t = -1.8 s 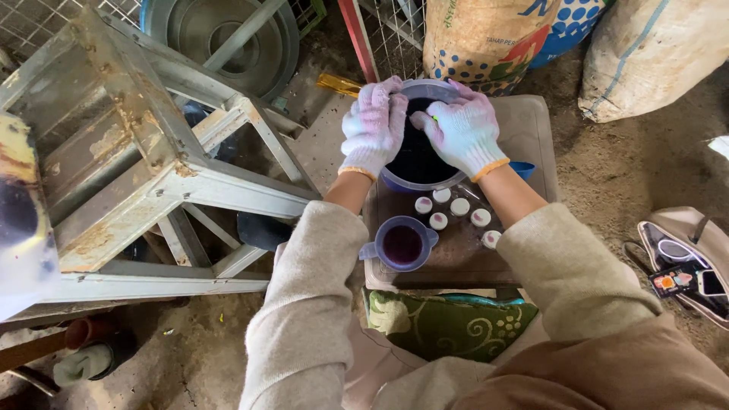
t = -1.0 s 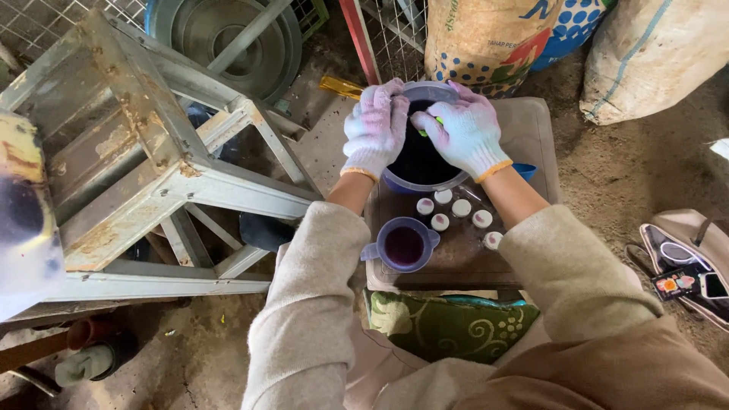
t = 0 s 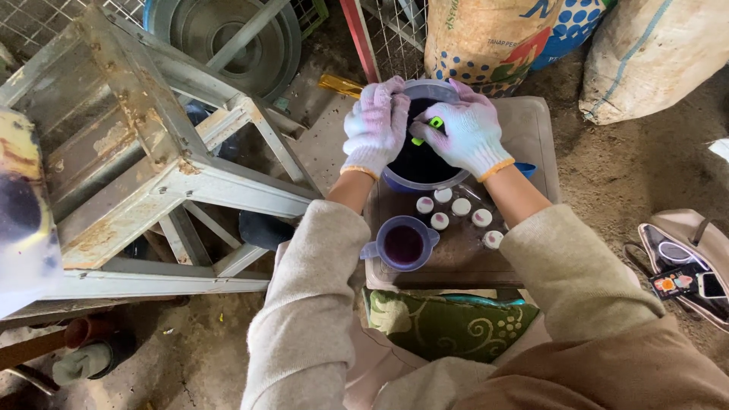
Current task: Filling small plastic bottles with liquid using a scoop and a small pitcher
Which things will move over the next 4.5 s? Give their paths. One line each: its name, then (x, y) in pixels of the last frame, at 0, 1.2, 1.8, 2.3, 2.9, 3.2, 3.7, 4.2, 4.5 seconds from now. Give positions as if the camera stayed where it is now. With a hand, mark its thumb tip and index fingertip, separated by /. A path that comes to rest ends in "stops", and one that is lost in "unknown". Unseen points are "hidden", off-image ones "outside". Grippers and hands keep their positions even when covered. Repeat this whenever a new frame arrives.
green plastic ladle: (418, 140) (430, 133) (422, 130) (434, 122) (417, 137) (424, 129) (426, 143) (418, 136) (440, 124)
right hand: (414, 126)/(422, 115) (423, 103)/(436, 100) (419, 109)/(436, 109) (417, 117)/(438, 119) (417, 116)/(428, 112) (422, 116)/(431, 112) (419, 121)/(422, 117) (416, 122)/(429, 114) (425, 123)/(434, 117)

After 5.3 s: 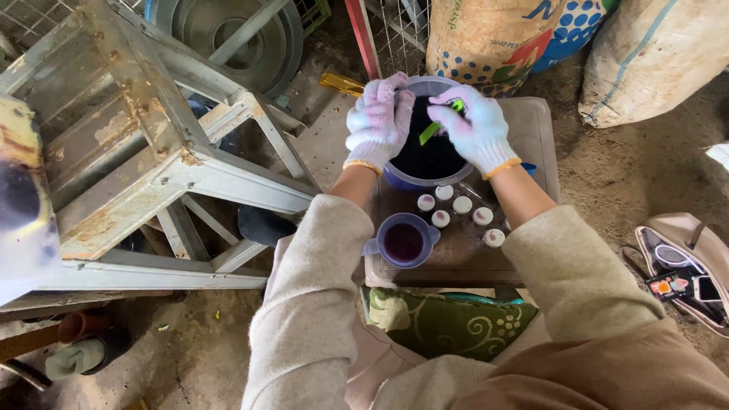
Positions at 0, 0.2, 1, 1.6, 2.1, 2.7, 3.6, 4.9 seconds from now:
green plastic ladle: (431, 132) (425, 136) (433, 128) (446, 116) (433, 141) (430, 145) (428, 144) (430, 136)
right hand: (432, 109)/(435, 105) (426, 124)/(434, 116) (432, 116)/(441, 112) (437, 120)/(441, 117) (439, 123)/(442, 121) (431, 128)/(439, 125) (431, 130)/(440, 125) (427, 120)/(430, 110)

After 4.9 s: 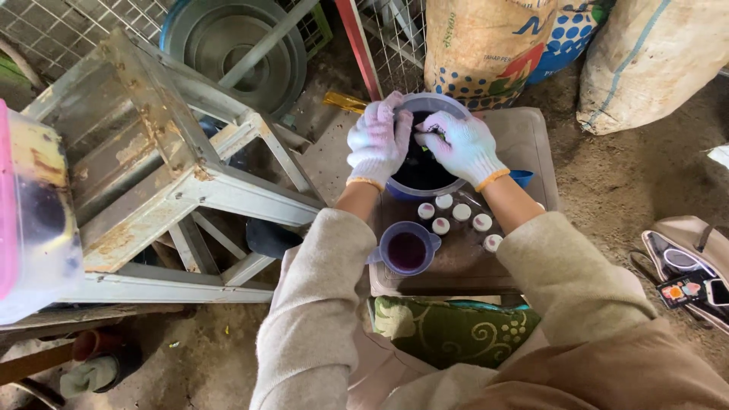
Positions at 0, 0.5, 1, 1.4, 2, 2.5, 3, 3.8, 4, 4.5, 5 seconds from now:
green plastic ladle: (425, 147) (426, 149) (422, 144) (435, 148) (434, 137) (439, 135) (436, 141) (430, 138) (430, 138) (427, 148) (425, 157)
left hand: (408, 116)/(399, 99) (417, 132)/(403, 111) (430, 176)/(411, 132) (419, 142)/(410, 118) stops
right hand: (422, 132)/(424, 122) (422, 123)/(429, 115) (420, 124)/(433, 113) (424, 138)/(423, 135) (421, 138)/(423, 130) (418, 135)/(420, 128) (423, 140)/(421, 134) (428, 114)/(435, 116) (429, 119)/(434, 123) (430, 136)/(430, 127) (430, 140)/(430, 132)

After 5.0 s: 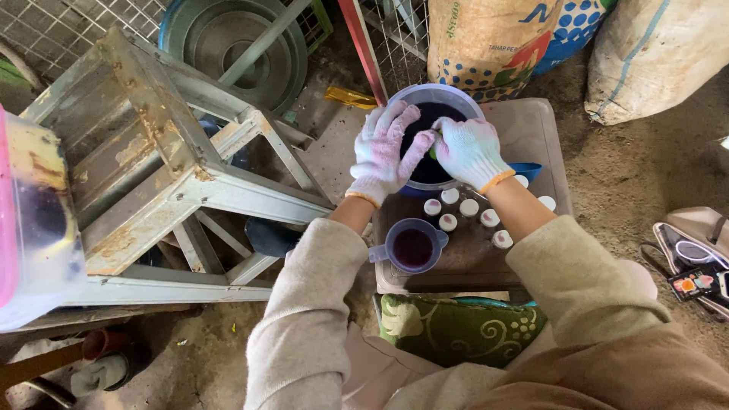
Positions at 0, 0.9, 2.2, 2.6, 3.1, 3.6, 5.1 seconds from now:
green plastic ladle: (433, 151) (438, 148) (430, 148) (434, 144) (440, 139) (446, 134) (499, 205)
left hand: (426, 140)/(415, 110) (427, 139)/(416, 108) (427, 137)/(415, 107) (426, 137)/(414, 107) (426, 137)/(414, 106) (433, 165)/(413, 102) (389, 298)/(383, 235)
right hand: (438, 134)/(438, 126) (438, 122)/(441, 119) (434, 131)/(436, 123) (433, 130)/(437, 121) (441, 118)/(448, 120) (476, 93)/(481, 101) (610, 168)/(619, 174)

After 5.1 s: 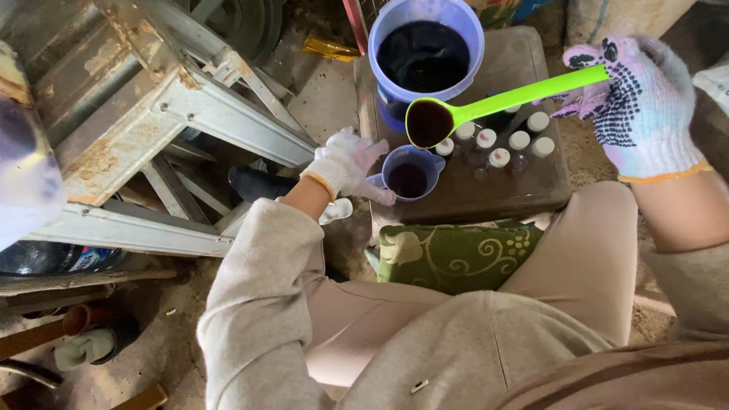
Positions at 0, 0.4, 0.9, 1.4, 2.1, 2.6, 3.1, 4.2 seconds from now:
green plastic ladle: (501, 102) (491, 115) (495, 115) (503, 112) (518, 124) (520, 114) (511, 33) (459, 23)
left hand: (395, 207)/(383, 152) (399, 206)/(388, 154) (401, 204)/(387, 153) (402, 206)/(394, 135) (402, 192)/(393, 128) (372, 126)/(343, 138) (361, 58)/(359, 26) (399, 23)/(391, 2)
right hand: (613, 42)/(622, 47) (601, 63)/(599, 76) (607, 64)/(596, 79) (689, 118)/(662, 122) (624, 167)/(593, 161) (595, 94)/(565, 112) outside (434, 28)/(437, 15)

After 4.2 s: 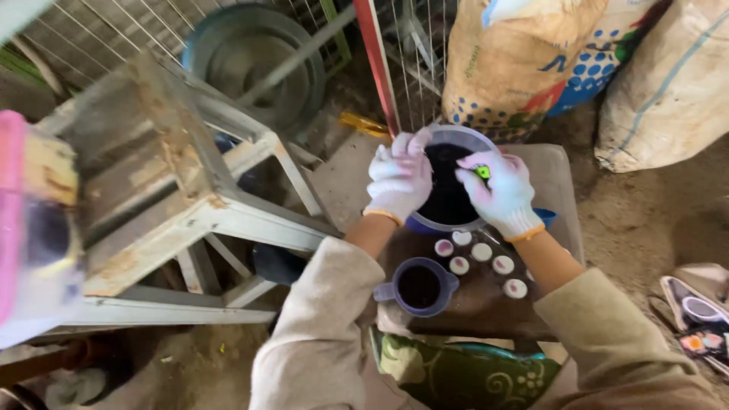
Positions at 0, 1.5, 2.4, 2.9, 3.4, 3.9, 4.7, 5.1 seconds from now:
green plastic ladle: (482, 172) (450, 183) (449, 189) (449, 182) (447, 191) (449, 193) (453, 195) (460, 190)
left hand: (425, 160)/(420, 139) (435, 153)/(429, 137) (446, 152)/(430, 127) (439, 152)/(441, 126) (427, 148)/(426, 120) (428, 151)/(424, 123) (434, 152)/(423, 123) (436, 154)/(423, 122)
right hand: (458, 171)/(461, 162) (444, 179)/(445, 175) (452, 167)/(455, 161) (451, 171)/(449, 162) (447, 174)/(448, 165) (452, 173)/(444, 167) (447, 169)/(462, 171) (439, 182)/(464, 179)

